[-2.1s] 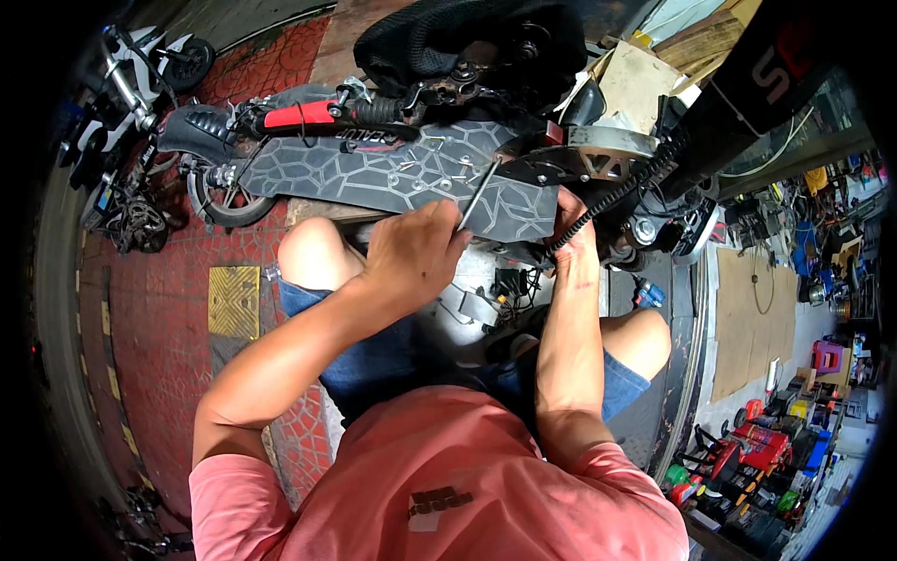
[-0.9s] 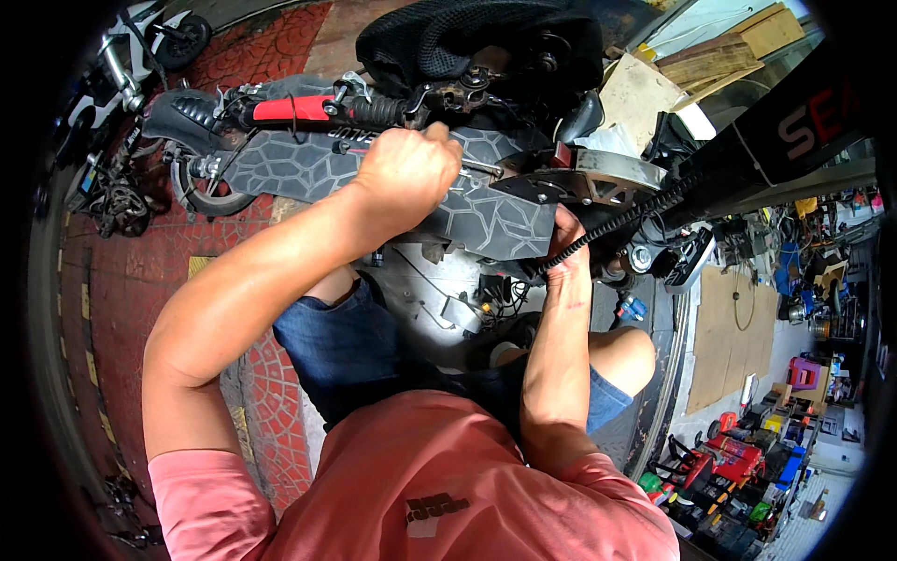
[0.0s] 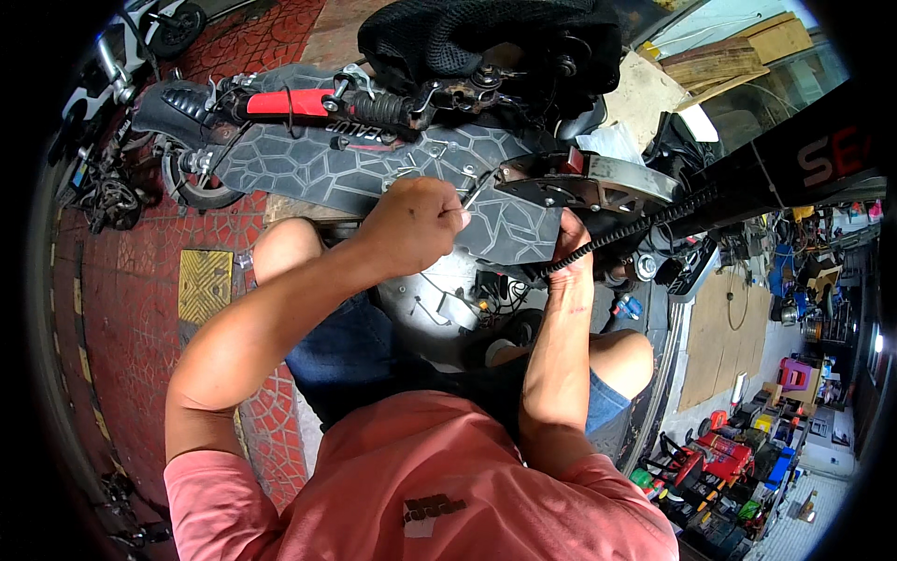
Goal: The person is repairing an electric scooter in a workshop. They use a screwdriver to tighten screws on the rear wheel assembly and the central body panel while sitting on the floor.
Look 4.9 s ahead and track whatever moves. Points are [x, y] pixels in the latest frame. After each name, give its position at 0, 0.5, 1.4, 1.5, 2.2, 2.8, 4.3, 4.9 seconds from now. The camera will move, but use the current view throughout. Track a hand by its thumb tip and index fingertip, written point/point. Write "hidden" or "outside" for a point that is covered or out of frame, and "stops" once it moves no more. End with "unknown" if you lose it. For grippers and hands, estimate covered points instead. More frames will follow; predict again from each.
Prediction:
long silver hex key: [461, 208] [496, 230] [494, 218] [491, 218] [460, 164] [467, 174] stops
left hand: [464, 213]/[452, 219] [505, 231]/[496, 248] [481, 218]/[494, 171] [480, 217]/[494, 170] [434, 169]/[493, 160] [470, 181]/[479, 172] [477, 176]/[471, 172] [480, 177]/[475, 172]
right hand: [551, 210]/[536, 195] [552, 207]/[537, 194] [544, 202]/[530, 195] [543, 202]/[529, 195] [544, 202]/[530, 199] [545, 210]/[527, 196] [567, 205]/[537, 205] [582, 241]/[561, 234]

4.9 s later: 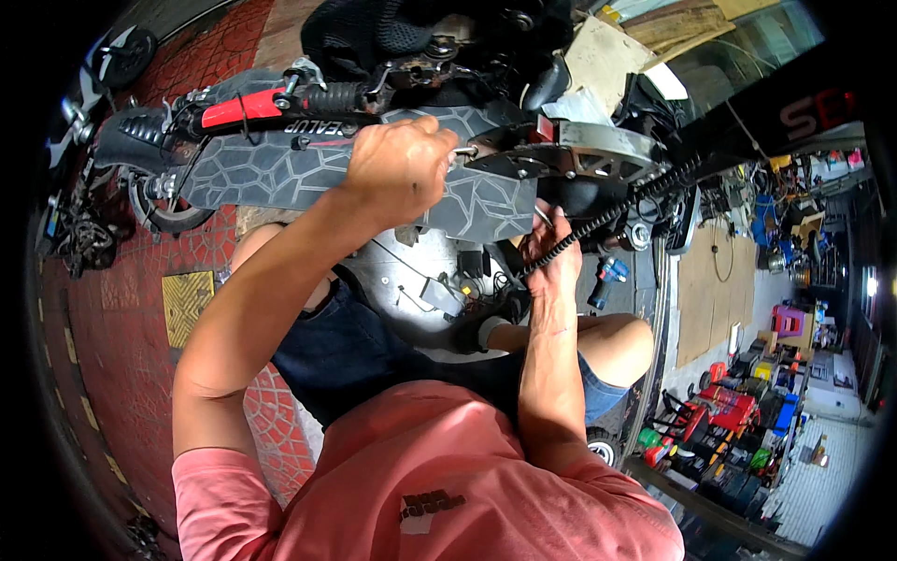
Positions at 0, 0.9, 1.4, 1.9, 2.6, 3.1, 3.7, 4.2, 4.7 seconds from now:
small metal wrench: [541, 215] [531, 222] hidden hidden [610, 281] [536, 217] [540, 204] hidden hidden
right hand: [560, 209]/[538, 204] [548, 215]/[528, 212] [545, 188]/[525, 192] [547, 186]/[527, 183] [635, 313]/[621, 296] [559, 211]/[536, 208] [546, 207]/[525, 202] [538, 200]/[518, 200] [536, 213]/[514, 209]

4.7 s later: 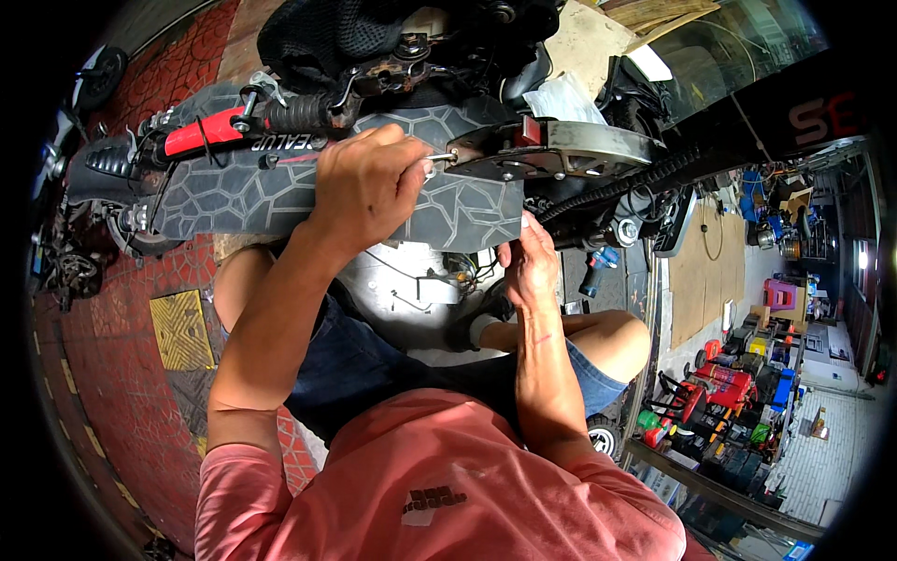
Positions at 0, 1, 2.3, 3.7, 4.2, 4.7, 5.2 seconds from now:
long silver hex key: [415, 161] [412, 158] [438, 163] stops
left hand: [423, 163]/[421, 154] [421, 160]/[418, 149] [445, 164]/[454, 151] [446, 164]/[443, 149] [451, 171]/[444, 152] stops
right hand: [524, 214]/[500, 210] [521, 174]/[496, 177] [514, 170]/[498, 182] [495, 160]/[482, 165] [505, 173]/[496, 154] [506, 179]/[500, 160] [502, 178]/[491, 169]

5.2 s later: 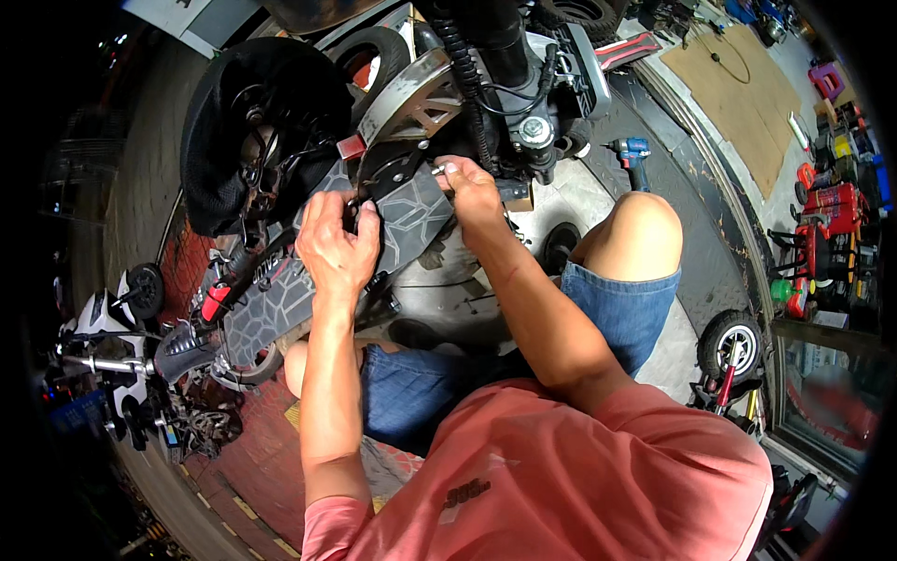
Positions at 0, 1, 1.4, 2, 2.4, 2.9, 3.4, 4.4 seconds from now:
long silver hex key: [350, 209] [425, 220] [392, 199] [341, 167] [357, 108] [348, 109] [348, 106] [264, 173]
small metal wrench: [437, 171] [447, 167] [446, 164] [452, 160] [457, 162] [448, 159] hidden hidden
left hand: [366, 204]/[353, 199] [429, 223]/[423, 214] [519, 188]/[509, 182] [346, 164]/[344, 152] [362, 102]/[362, 117] [361, 96]/[359, 129] [358, 101]/[356, 125] [258, 180]/[286, 170]
right hand: [445, 164]/[434, 163] [449, 163]/[436, 153] [466, 164]/[446, 153] [459, 160]/[435, 148] [462, 160]/[427, 157] [454, 157]/[422, 164] [421, 148]/[401, 153] [418, 142]/[414, 131]

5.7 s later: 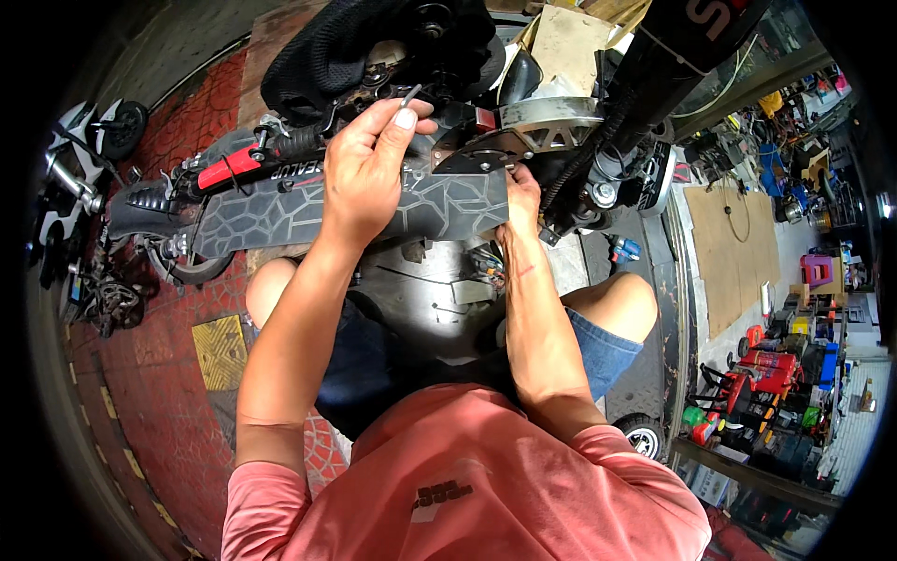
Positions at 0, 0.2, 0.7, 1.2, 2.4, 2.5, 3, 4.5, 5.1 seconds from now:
long silver hex key: [406, 102] [396, 100] [390, 93] [398, 93] [422, 97] [427, 97] [430, 87] [456, 98] [441, 86]
left hand: [410, 111]/[425, 108] [399, 111]/[416, 104] [391, 105]/[410, 91] [403, 104]/[417, 91] [441, 92]/[433, 92] [442, 92]/[434, 89] [435, 62]/[442, 70] [449, 88]/[465, 83] [453, 80]/[462, 80]

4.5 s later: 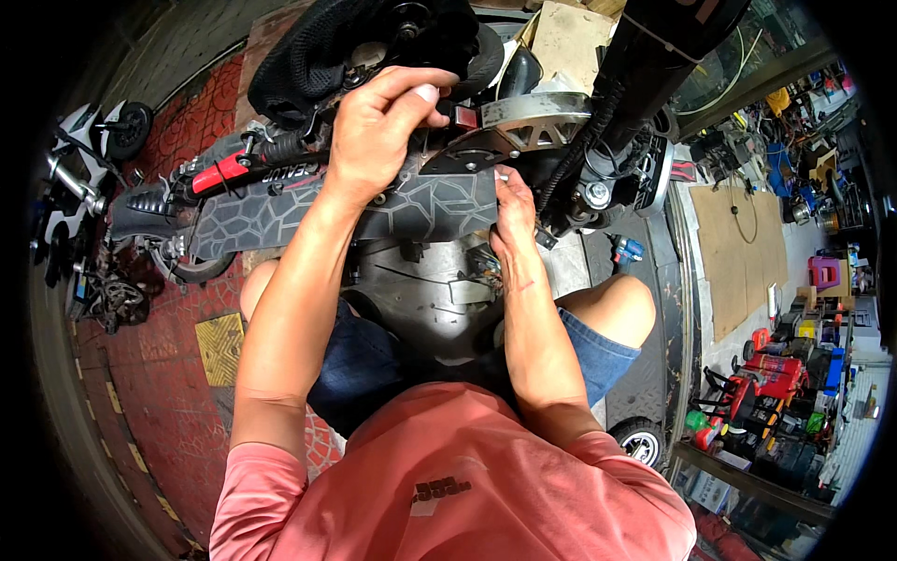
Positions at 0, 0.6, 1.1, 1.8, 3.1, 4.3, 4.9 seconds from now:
long silver hex key: [437, 97] [424, 85] [444, 111] [469, 75] hidden [386, 205] [407, 210]
left hand: [430, 88]/[448, 82] [435, 79]/[447, 78] [423, 111]/[438, 102] [469, 79]/[465, 103] [461, 115]/[432, 127] [396, 187]/[390, 213] [416, 194]/[408, 218]

